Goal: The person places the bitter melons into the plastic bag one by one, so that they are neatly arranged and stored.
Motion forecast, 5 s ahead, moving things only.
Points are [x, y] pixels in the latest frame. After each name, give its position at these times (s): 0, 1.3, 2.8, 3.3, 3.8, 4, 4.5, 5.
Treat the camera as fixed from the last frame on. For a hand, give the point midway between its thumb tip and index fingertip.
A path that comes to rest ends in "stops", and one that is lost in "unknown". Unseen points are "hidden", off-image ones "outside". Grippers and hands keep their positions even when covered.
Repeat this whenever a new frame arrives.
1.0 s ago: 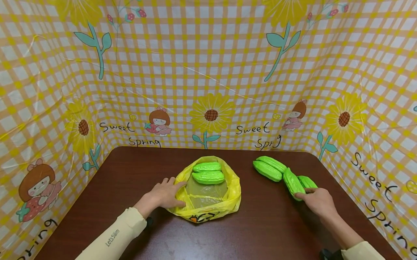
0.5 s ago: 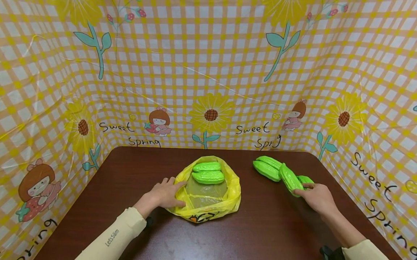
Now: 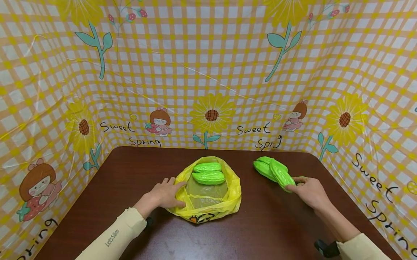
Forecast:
green bitter melon: [282, 176] [255, 169] [220, 178] [213, 181] [210, 189] stops
right hand: [298, 182] [271, 174] [241, 178] [232, 181] [230, 187] stops

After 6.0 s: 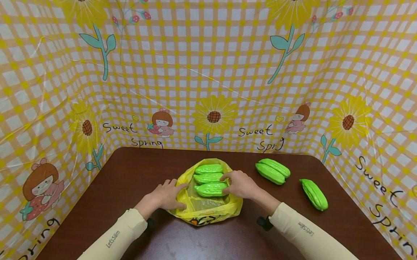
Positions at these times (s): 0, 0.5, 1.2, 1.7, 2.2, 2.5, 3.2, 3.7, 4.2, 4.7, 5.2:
right hand: [231, 186] [238, 181] [259, 175] [272, 172] [282, 170] [285, 171] [286, 173] [288, 174] [288, 176] stops

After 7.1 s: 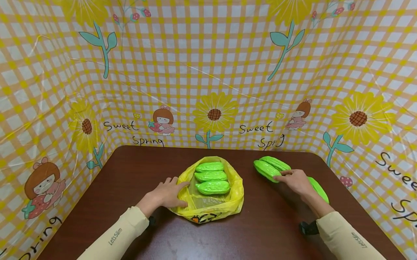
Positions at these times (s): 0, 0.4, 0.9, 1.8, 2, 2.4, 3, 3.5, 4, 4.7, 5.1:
green bitter melon: [268, 171] [263, 169] [254, 169] [237, 172] [231, 175] [224, 180] [215, 190] [214, 198] stops
right hand: [285, 174] [282, 172] [273, 171] [258, 173] [254, 176] [245, 178] [237, 188] [235, 193] [236, 196] [238, 195] [239, 192]

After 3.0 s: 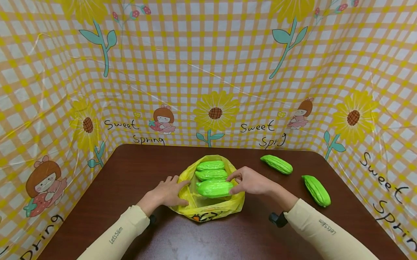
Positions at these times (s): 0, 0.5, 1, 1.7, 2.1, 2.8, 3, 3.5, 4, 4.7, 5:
green bitter melon: [216, 189] [215, 196] stops
right hand: [238, 187] [235, 192] [237, 195] [238, 194] [240, 191] [252, 177] [256, 174] [274, 169] [294, 169] [315, 176] [322, 179]

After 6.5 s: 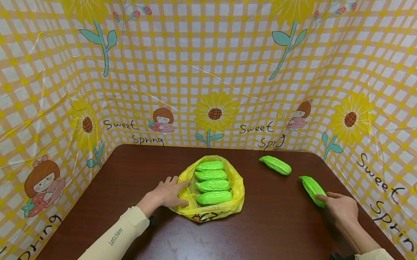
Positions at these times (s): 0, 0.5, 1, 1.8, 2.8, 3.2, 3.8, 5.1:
green bitter melon: [314, 191] [313, 191] [311, 189] [306, 182] [289, 174] [276, 169] [262, 163] [233, 160]
right hand: [331, 192] [328, 193] [327, 190] [323, 184] [303, 174] [292, 170] [280, 164] [250, 160]

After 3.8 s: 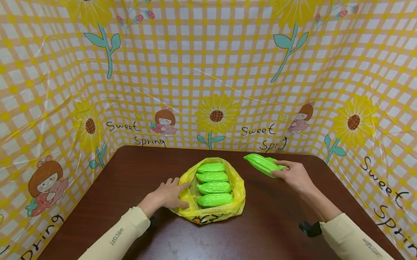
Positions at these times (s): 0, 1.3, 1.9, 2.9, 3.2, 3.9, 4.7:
green bitter melon: [263, 165] [234, 162] [224, 163] [213, 167] stops
right hand: [281, 166] [251, 162] [242, 161] [230, 163] [230, 163] [235, 162] [256, 158]

